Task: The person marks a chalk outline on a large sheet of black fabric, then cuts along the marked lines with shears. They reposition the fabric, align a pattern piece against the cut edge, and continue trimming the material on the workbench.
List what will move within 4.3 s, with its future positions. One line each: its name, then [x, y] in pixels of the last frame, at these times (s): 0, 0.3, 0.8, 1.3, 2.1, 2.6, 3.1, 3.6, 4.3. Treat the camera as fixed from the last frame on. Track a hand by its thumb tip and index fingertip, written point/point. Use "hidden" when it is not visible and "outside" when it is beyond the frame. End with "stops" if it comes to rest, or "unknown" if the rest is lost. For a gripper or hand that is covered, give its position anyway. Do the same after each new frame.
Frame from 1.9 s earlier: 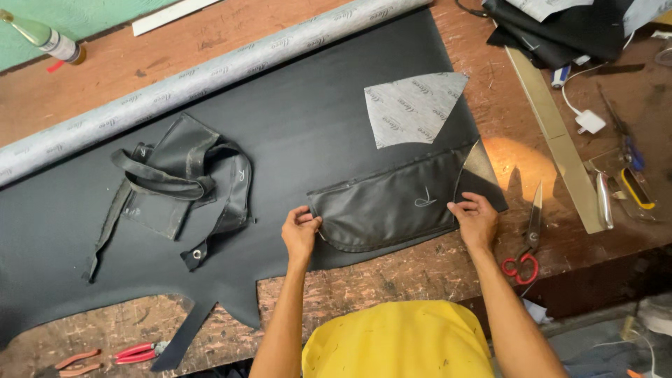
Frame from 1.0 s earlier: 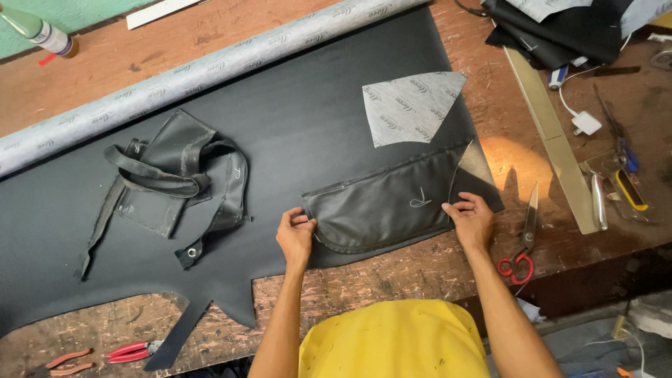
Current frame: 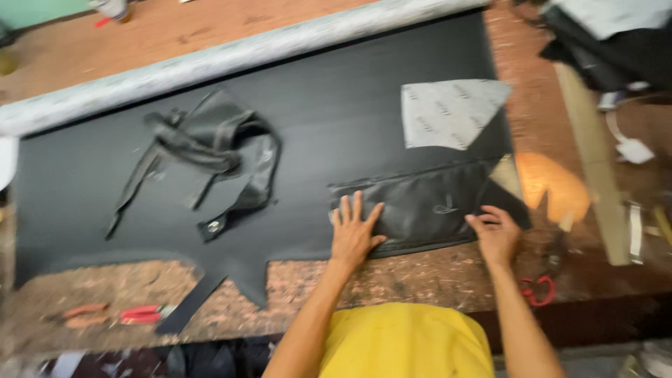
red-handled pliers: [145, 313] [145, 313] [145, 313] [145, 313] [145, 313] [145, 313] [167, 253] [394, 198] [381, 204]
left hand: [384, 239]/[380, 203] [369, 224]/[346, 195] [346, 225]/[323, 210] [344, 224]/[324, 211] [254, 249]/[235, 241] [153, 289]/[108, 313] [192, 272]/[173, 250] [387, 218]/[396, 182] [348, 214]/[345, 188]
right hand: [467, 213]/[482, 202] [466, 214]/[482, 204] [466, 213]/[482, 202] [467, 213]/[483, 203] [477, 210]/[491, 200] [452, 224]/[456, 216] [340, 258]/[341, 240] [376, 272]/[374, 241] [378, 261]/[373, 240]

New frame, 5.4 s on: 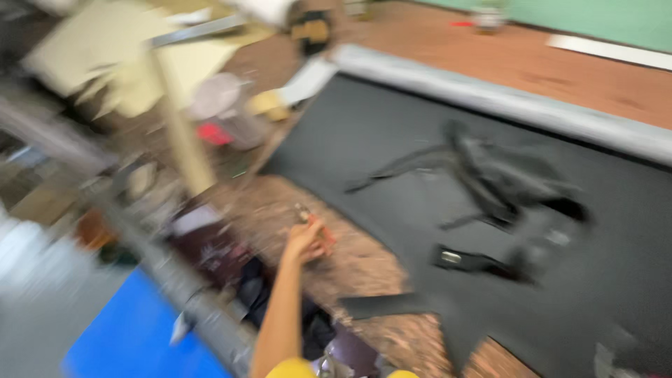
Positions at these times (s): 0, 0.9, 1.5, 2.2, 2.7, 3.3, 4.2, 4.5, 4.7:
orange-handled pliers: [315, 231] outside outside outside outside stops
left hand: [327, 214]/[331, 229] outside outside outside outside outside outside stops
right hand: [564, 367]/[583, 347] outside outside outside outside outside outside outside outside

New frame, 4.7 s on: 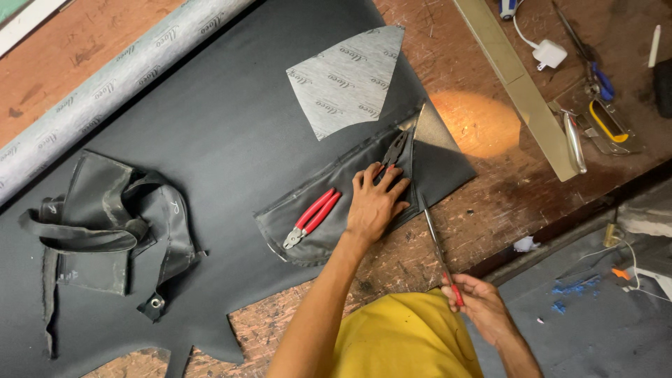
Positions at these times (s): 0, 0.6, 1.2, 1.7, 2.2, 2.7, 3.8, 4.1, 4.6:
red-handled shears: [440, 258] [440, 257] [437, 255] [436, 256] [434, 249] [429, 241] [422, 233] stops
left hand: [406, 205]/[407, 178] [407, 205]/[406, 178] [406, 206]/[405, 173] [407, 207]/[406, 171] [407, 206]/[405, 170] [406, 206]/[404, 168] [404, 168]/[408, 137] [405, 163]/[411, 120] [404, 164]/[413, 115]
right hand: [446, 288]/[442, 281] [445, 290]/[441, 281] [442, 290]/[439, 281] [438, 287]/[435, 281] [435, 281]/[432, 273] [430, 276]/[427, 269] [419, 266]/[416, 260] stops

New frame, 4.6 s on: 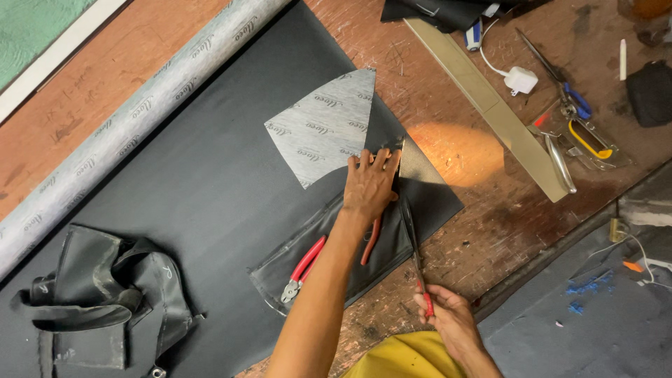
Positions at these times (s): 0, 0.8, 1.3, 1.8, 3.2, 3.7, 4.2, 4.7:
red-handled shears: [418, 266] [414, 265] [411, 263] [413, 258] [410, 240] [403, 235] [398, 231] [396, 225]
right hand: [419, 299]/[417, 290] [414, 299]/[412, 291] [409, 294]/[408, 287] [411, 288]/[410, 281] [408, 267]/[407, 263] [400, 260]/[402, 260] [395, 256]/[396, 254] [395, 251]/[395, 250]

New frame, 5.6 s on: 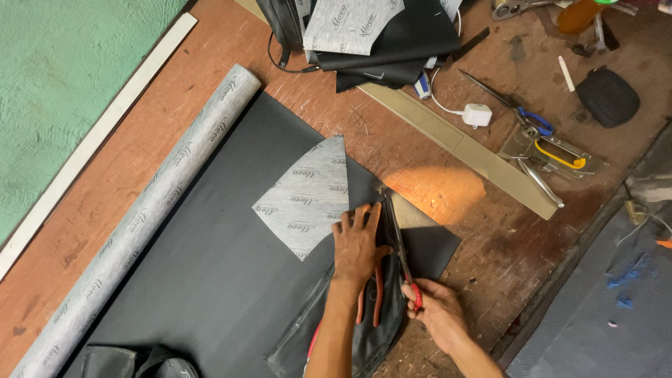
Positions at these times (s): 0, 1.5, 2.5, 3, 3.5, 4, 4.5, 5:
red-handled shears: [403, 261] [429, 247] [518, 179] [487, 126] [510, 101] [512, 94] stops
left hand: [389, 253]/[376, 205] [390, 252]/[377, 204] [418, 221]/[387, 199] [424, 214]/[388, 197] [422, 206]/[391, 195] stops
right hand: [406, 288]/[405, 286] [434, 278]/[431, 275] [564, 199]/[548, 191] [528, 114]/[515, 110] [564, 69]/[529, 80] [560, 54]/[527, 68] [550, 57]/[521, 73] [549, 50]/[523, 66]

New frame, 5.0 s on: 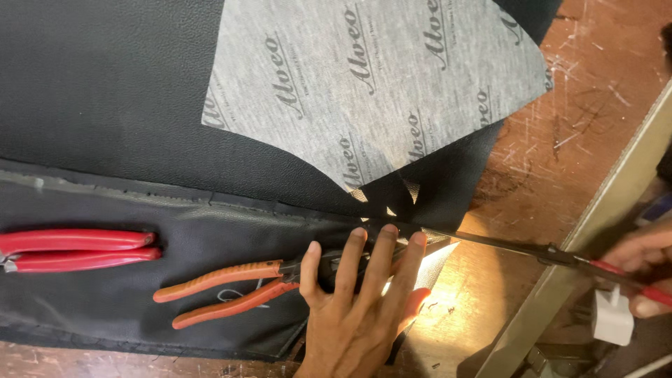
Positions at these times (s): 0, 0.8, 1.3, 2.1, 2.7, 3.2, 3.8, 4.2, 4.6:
red-handled shears: [559, 257] [564, 253] [560, 247] [534, 240] [521, 235] [507, 230] [491, 226] [476, 225] [463, 219]
left hand: [425, 285]/[416, 239] [425, 283]/[413, 237] [427, 283]/[414, 235] [423, 279]/[419, 234] [422, 274]/[419, 231] [423, 268]/[422, 229] [425, 273]/[424, 230] [433, 273]/[428, 226] [425, 261]/[423, 227]
right hand: [643, 304]/[605, 270] [647, 302]/[600, 271] [641, 294]/[599, 261] [600, 281]/[571, 251] [583, 275]/[556, 247] [570, 273]/[543, 240] [548, 270]/[527, 238] [538, 264]/[514, 234] [514, 261]/[498, 232]

